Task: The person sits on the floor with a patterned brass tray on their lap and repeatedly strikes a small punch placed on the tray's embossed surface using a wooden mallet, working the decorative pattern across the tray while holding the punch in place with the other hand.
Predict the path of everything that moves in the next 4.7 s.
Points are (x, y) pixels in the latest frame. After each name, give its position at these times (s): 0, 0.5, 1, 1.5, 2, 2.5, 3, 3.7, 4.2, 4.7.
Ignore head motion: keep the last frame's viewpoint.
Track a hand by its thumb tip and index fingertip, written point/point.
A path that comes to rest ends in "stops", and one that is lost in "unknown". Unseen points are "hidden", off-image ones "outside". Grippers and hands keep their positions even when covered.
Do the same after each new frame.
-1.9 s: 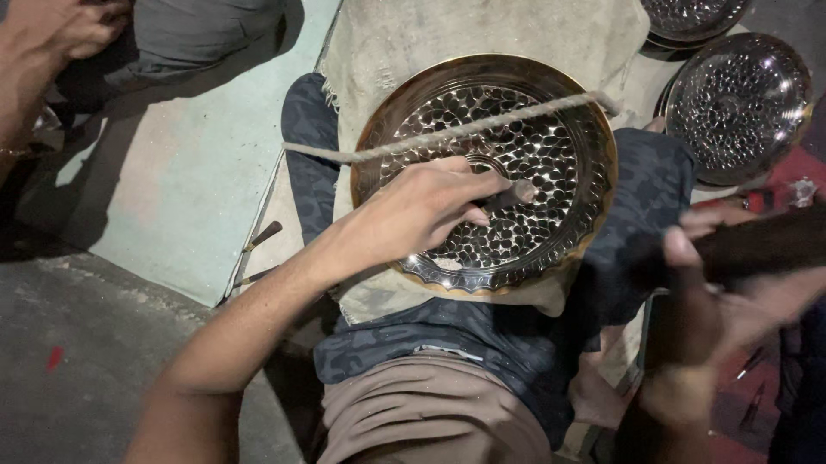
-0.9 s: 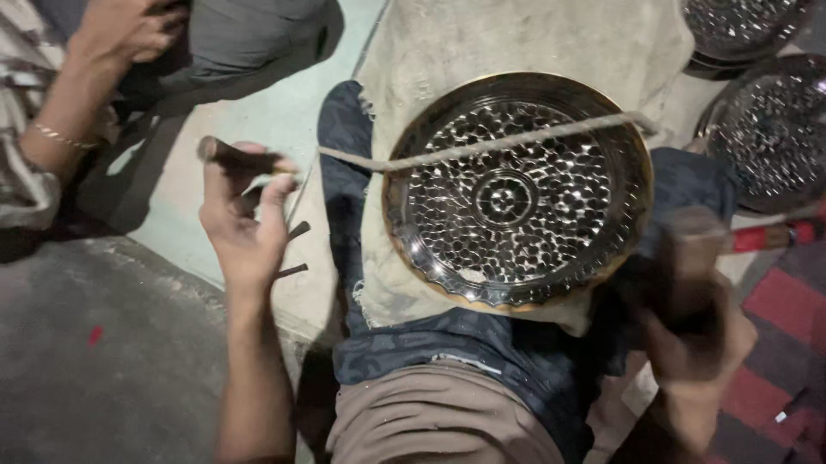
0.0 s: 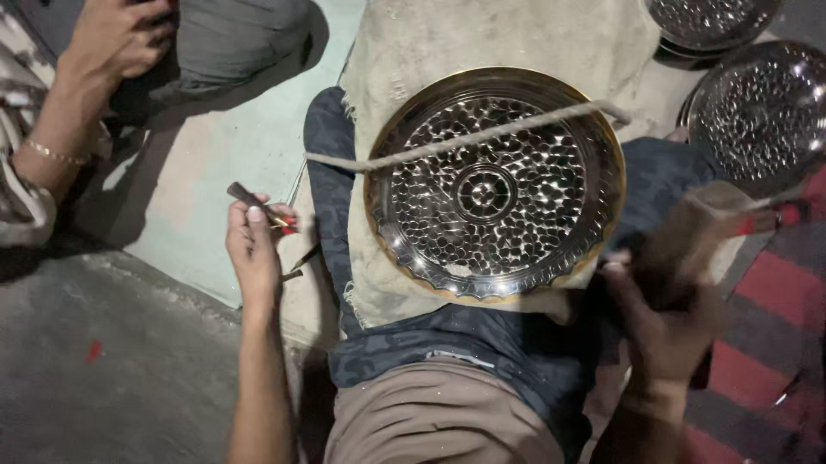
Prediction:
wooden mallet stick: (681, 247) (666, 201) (740, 291) (550, 158) (506, 136) (491, 149) (493, 146) (496, 185) (495, 176) (514, 141)
metal punch with red band: (262, 210) (417, 201) (452, 188) (448, 187) (447, 194) (449, 195) (453, 197) (453, 203) stops
left hand: (253, 198)/(266, 189) (422, 201)/(421, 177) (462, 202)/(452, 176) (453, 203)/(454, 188) (455, 208)/(457, 187) (461, 209)/(457, 193) (464, 212)/(457, 197) stops
right hand: (601, 263)/(629, 258) (593, 219)/(634, 187) (625, 260)/(683, 236) (623, 207)/(641, 129) (626, 199)/(565, 129) (614, 176)/(566, 123) (597, 185)/(553, 145) (582, 184)/(535, 120) (620, 213)/(576, 152) (592, 162)/(580, 85)

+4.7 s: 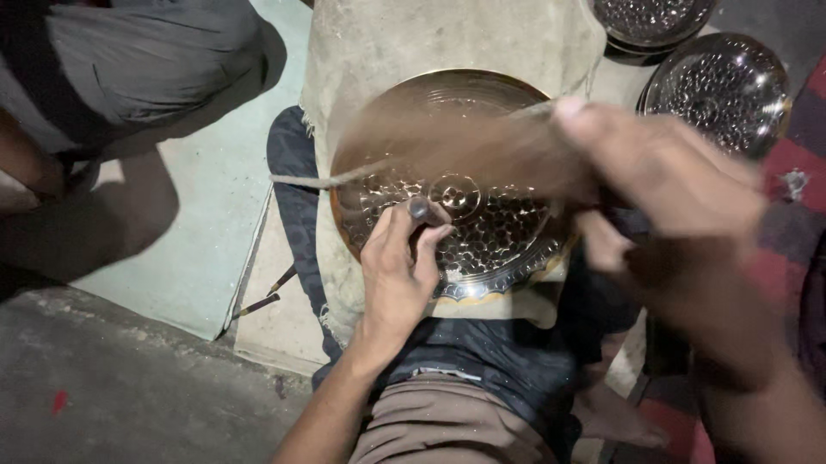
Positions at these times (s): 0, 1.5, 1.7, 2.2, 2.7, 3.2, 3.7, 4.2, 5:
wooden mallet stick: (478, 148) (493, 186) (505, 174) (495, 177) (508, 166) (492, 181) (724, 259) (641, 206) (558, 209)
metal punch with red band: (429, 214) (437, 218) (439, 212) (441, 215) (446, 208) (448, 213) (422, 201) (503, 206) hidden
left hand: (438, 225)/(433, 213) (440, 224)/(439, 214) (443, 225)/(438, 209) (446, 229)/(445, 213) (452, 219)/(446, 208) (449, 225)/(452, 217) (447, 215)/(436, 193) (469, 224)/(501, 191) (456, 225)/(498, 200)
right hand: (556, 163)/(534, 89) (582, 158)/(548, 130) (597, 179)/(562, 141) (584, 194)/(548, 170) (605, 175)/(572, 143) (597, 178)/(549, 143) (611, 290)/(664, 231) (621, 285)/(655, 240) (637, 256)/(636, 203)

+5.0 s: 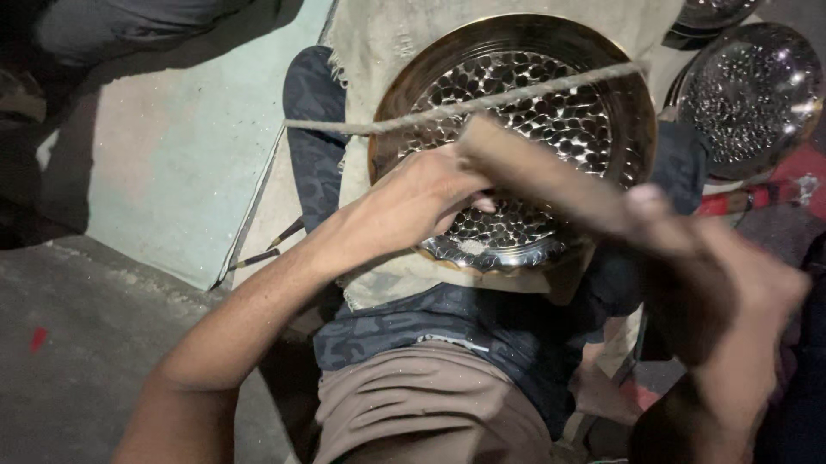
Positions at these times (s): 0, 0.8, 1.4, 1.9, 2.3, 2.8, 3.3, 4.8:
wooden mallet stick: (568, 191) (749, 235) (612, 218) (692, 221) (674, 161) (502, 179) (547, 135) (646, 116)
metal punch with red band: hidden (520, 192) (516, 191) (502, 189) (484, 188) stops
left hand: (464, 197)/(511, 175) (463, 195)/(515, 177) (462, 193)/(514, 181) (484, 213)/(496, 177) (473, 212)/(480, 175) (464, 205)/(476, 178) (458, 211)/(481, 175) (469, 208)/(480, 173)
right hand: (638, 245)/(649, 192) (687, 249)/(697, 221) (630, 255)/(660, 245) (637, 283)/(740, 243) (617, 242)/(715, 197) (615, 225)/(584, 193) (617, 211)/(610, 173) (629, 203)/(653, 173)

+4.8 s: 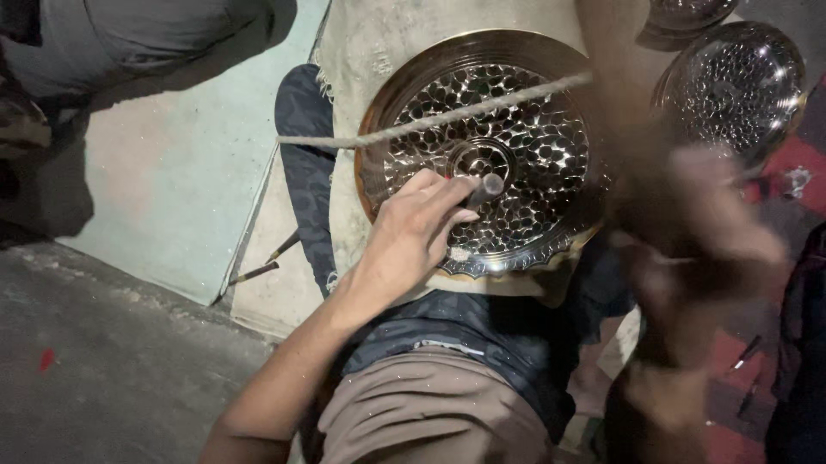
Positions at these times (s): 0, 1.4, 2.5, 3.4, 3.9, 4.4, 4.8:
wooden mallet stick: (632, 116) (642, 121) (481, 174) (402, 159) (447, 173) (430, 150) (464, 122)
metal punch with red band: (484, 192) (472, 193) (466, 208) (455, 209) (449, 210) (454, 208) (456, 206)
left hand: (465, 214)/(474, 179) (466, 216)/(474, 179) (451, 213)/(468, 188) (448, 219)/(446, 205) (452, 219)/(454, 213) (449, 223)/(458, 212) (458, 224)/(454, 211)
right hand: (621, 203)/(642, 172) (598, 222)/(695, 170) (568, 238)/(558, 199) (516, 204)/(476, 143) (573, 204)/(521, 172) (562, 220)/(550, 161) (572, 200)/(557, 153)

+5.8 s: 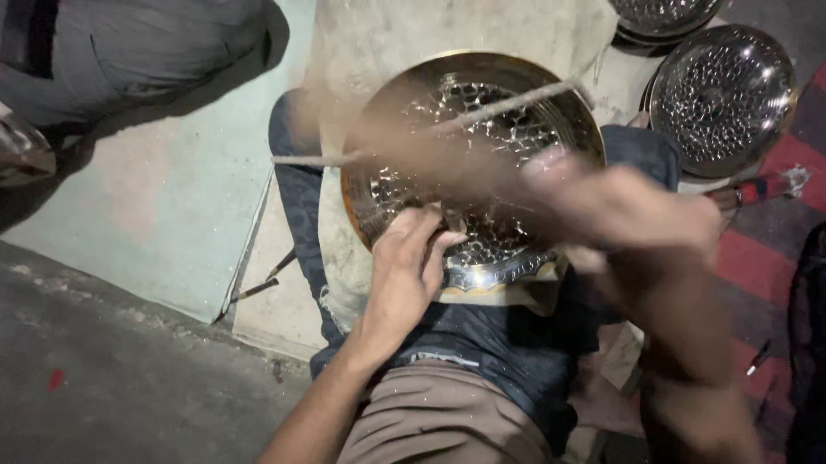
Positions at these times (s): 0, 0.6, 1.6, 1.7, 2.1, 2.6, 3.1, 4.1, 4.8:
wooden mallet stick: (445, 161) (506, 149) (497, 188) (522, 210) (661, 135) (487, 187) (513, 154) (524, 179) (539, 192)
metal punch with red band: (453, 218) (460, 215) (458, 221) (452, 221) (433, 221) (436, 224) (439, 219) (448, 221) (455, 221)
left hand: (447, 237)/(454, 222) (448, 236)/(456, 204) (448, 237)/(449, 211) (444, 239)/(445, 214) (447, 237)/(436, 220) (447, 234)/(437, 228) (449, 238)/(440, 223) (446, 240)/(442, 222) (447, 244)/(451, 207)
right hand: (563, 217)/(538, 161) (589, 210)/(606, 145) (607, 254)/(597, 207) (617, 262)/(611, 210) (597, 216)/(683, 140) (563, 190)/(511, 157) (586, 195)/(575, 147) (613, 205)/(578, 174) (606, 189)/(589, 166)

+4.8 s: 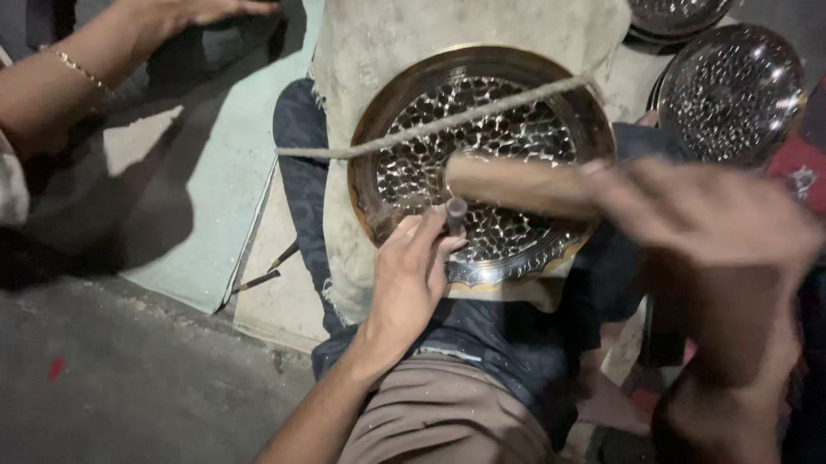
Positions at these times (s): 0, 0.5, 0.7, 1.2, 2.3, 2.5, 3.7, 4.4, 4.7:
wooden mallet stick: (542, 189) (530, 185) (531, 215) (496, 183) (515, 174) (516, 217) (616, 250) (602, 250) (601, 248)
metal punch with red band: (457, 218) (456, 220) (446, 232) (434, 225) (442, 224) (444, 235) (492, 229) stops
left hand: (449, 240)/(453, 203) (448, 240)/(450, 211) (447, 243)/(446, 220) (445, 239)/(436, 221) (442, 247)/(442, 221) (439, 250)/(443, 223) (456, 235)/(500, 217) stops
right hand: (608, 188)/(593, 164) (617, 196)/(597, 165) (612, 229)/(585, 199) (567, 193)/(519, 163) (595, 191)/(567, 161) (604, 234)/(570, 198) (631, 296)/(634, 275) (630, 308)/(643, 275) (620, 296)/(631, 259)

